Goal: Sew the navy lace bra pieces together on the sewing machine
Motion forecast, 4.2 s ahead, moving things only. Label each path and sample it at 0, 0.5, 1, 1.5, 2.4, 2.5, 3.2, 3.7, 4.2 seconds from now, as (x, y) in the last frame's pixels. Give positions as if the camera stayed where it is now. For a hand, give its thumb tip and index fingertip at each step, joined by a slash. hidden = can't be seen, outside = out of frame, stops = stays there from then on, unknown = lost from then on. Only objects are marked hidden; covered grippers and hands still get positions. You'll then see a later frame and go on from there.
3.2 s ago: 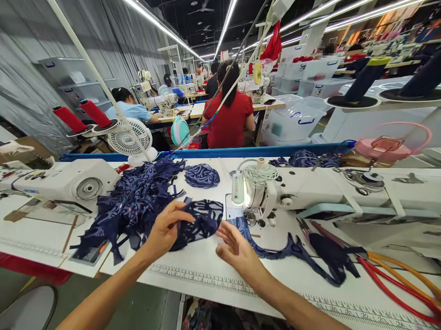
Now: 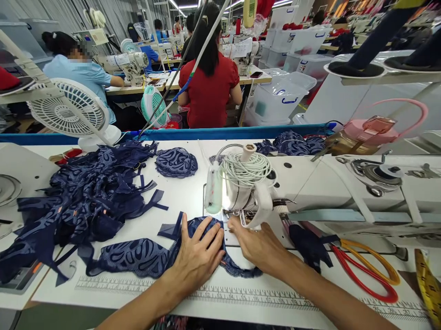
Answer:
navy lace bra: (194, 240) (196, 239) (198, 234) (200, 235) (201, 235) (201, 235) (201, 226) (204, 228) (202, 224)
left hand: (224, 248)/(227, 231) (223, 239)/(227, 226) (224, 232)/(227, 224) (225, 231)/(227, 222) (225, 236)/(227, 224) (231, 258)/(228, 238) (219, 232)/(227, 235) (220, 235)/(232, 232) (214, 229)/(228, 226)
right hand: (239, 227)/(230, 225) (252, 231)/(233, 221) (249, 232)/(241, 235) (256, 222)/(250, 226) (250, 232)/(242, 229) (245, 242)/(235, 234) (238, 250)/(231, 248) (244, 248)/(231, 244) (243, 250)/(231, 239)

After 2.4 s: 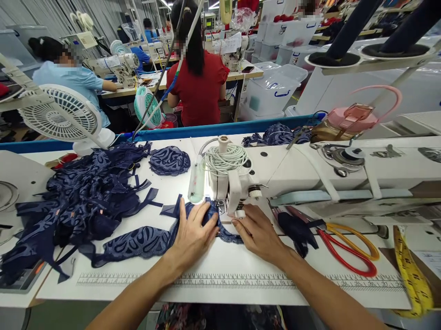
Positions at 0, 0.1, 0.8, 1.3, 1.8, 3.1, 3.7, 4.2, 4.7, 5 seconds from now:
navy lace bra: (193, 227) (193, 227) (193, 219) (196, 221) (194, 217) (197, 215) (201, 216) stops
left hand: (216, 227)/(218, 216) (222, 247)/(219, 229) (210, 224)/(218, 226) (212, 227)/(223, 223) (205, 221)/(219, 218) (198, 220)/(214, 215) (210, 226)/(223, 223) (206, 217)/(219, 210) (207, 225)/(218, 221) (210, 222)/(218, 218)
right hand: (238, 221)/(231, 219) (234, 231)/(225, 224) (228, 239)/(222, 237) (233, 237)/(222, 234) (233, 239)/(221, 229) (253, 275)/(233, 270) (243, 241)/(219, 234) (243, 239)/(220, 227) (241, 245)/(221, 236) (240, 245)/(221, 237)

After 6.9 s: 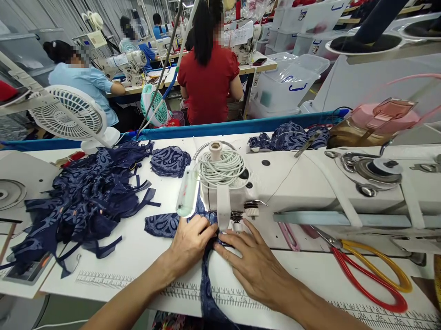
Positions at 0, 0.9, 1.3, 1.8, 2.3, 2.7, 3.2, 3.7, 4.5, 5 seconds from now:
navy lace bra: (200, 220) (200, 222) (199, 222) (201, 220) (198, 219) (194, 210) (195, 211) (190, 217) stops
left hand: (207, 228)/(217, 225) (204, 229)/(208, 228) (203, 231)/(214, 230) (205, 233)/(218, 229) (197, 225)/(207, 216) (155, 218)/(171, 213) (193, 213)/(199, 214) (197, 225)/(201, 230) (213, 226)/(214, 216) (210, 221)/(211, 226)
right hand: (231, 261)/(214, 247) (230, 245)/(218, 230) (229, 251)/(217, 240) (229, 256)/(217, 244) (233, 240)/(221, 230) (229, 236)/(214, 226) (228, 237)/(214, 227) (227, 233)/(217, 225) (219, 217)/(218, 226) (223, 249)/(216, 253)

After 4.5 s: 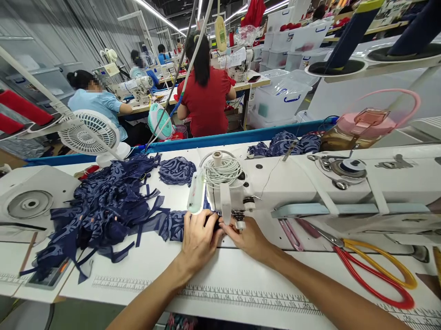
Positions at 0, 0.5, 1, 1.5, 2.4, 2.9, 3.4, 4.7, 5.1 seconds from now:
navy lace bra: (196, 221) (197, 221) (199, 220) (198, 219) (195, 217) (194, 216) (195, 211) (197, 213) (194, 211)
left hand: (219, 228)/(219, 219) (216, 224)/(217, 229) (210, 229)/(222, 225) (214, 229)/(223, 225) (213, 218)/(218, 223) (215, 220)/(218, 223) (217, 221)/(219, 225) (210, 234)/(221, 230) (206, 231)/(221, 228)
right hand: (224, 220)/(223, 229) (229, 250)/(223, 254) (230, 243)/(221, 233) (235, 244)/(221, 233) (232, 237)/(218, 225) (232, 237)/(220, 228) (233, 237)/(223, 233) (235, 232)/(223, 223) (237, 230)/(223, 223)

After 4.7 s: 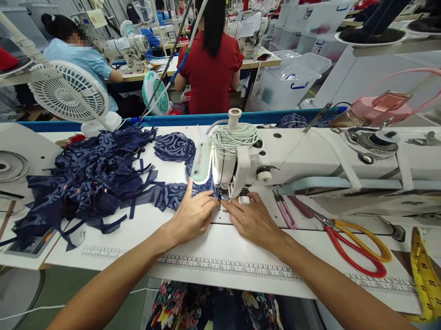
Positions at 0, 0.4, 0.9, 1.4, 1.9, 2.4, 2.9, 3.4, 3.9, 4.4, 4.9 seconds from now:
navy lace bra: (196, 189) (193, 186) (190, 182) (189, 181) (187, 181) (178, 193) (183, 216) (217, 252) (209, 240) (213, 270) (214, 278)
left hand: (209, 209)/(221, 206) (204, 207)/(221, 205) (206, 202)/(218, 200) (206, 200)/(217, 198) (208, 199)/(218, 199) (178, 195)/(179, 197) (175, 228)/(185, 233) (196, 230)/(206, 234) (219, 239)/(219, 245) (232, 247)/(229, 243) (230, 258)/(222, 254)
right hand: (234, 208)/(222, 200) (237, 207)/(223, 200) (245, 202)/(241, 208) (250, 196)/(243, 201) (248, 198)/(241, 203) (236, 206)/(230, 207) (179, 231)/(192, 226) (226, 227)/(229, 242) (212, 268)/(217, 243) (244, 257)/(239, 259) (239, 236)/(251, 255)

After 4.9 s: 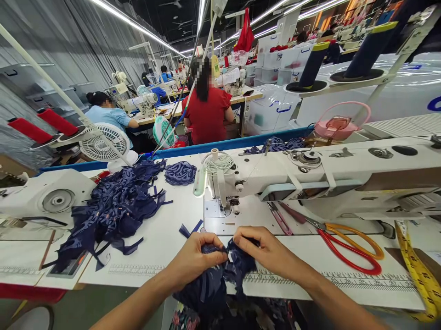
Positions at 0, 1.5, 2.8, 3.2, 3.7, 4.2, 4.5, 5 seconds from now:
navy lace bra: (217, 270) (219, 250) (209, 247) (204, 248) (203, 252) (205, 251) (206, 250) (205, 247)
left hand: (228, 255)/(223, 254) (208, 229)/(214, 224) (205, 244)/(210, 245) (196, 244)/(203, 246) (202, 247)/(207, 247) (205, 247)/(211, 243) (207, 247)/(213, 242) (201, 237)/(202, 239)
right hand: (232, 235)/(244, 251) (237, 256)/(237, 261) (226, 261)/(228, 264) (217, 246)/(218, 252) (215, 248)/(212, 253) (215, 248)/(212, 252) (218, 248)/(211, 251) (231, 242)/(219, 247)

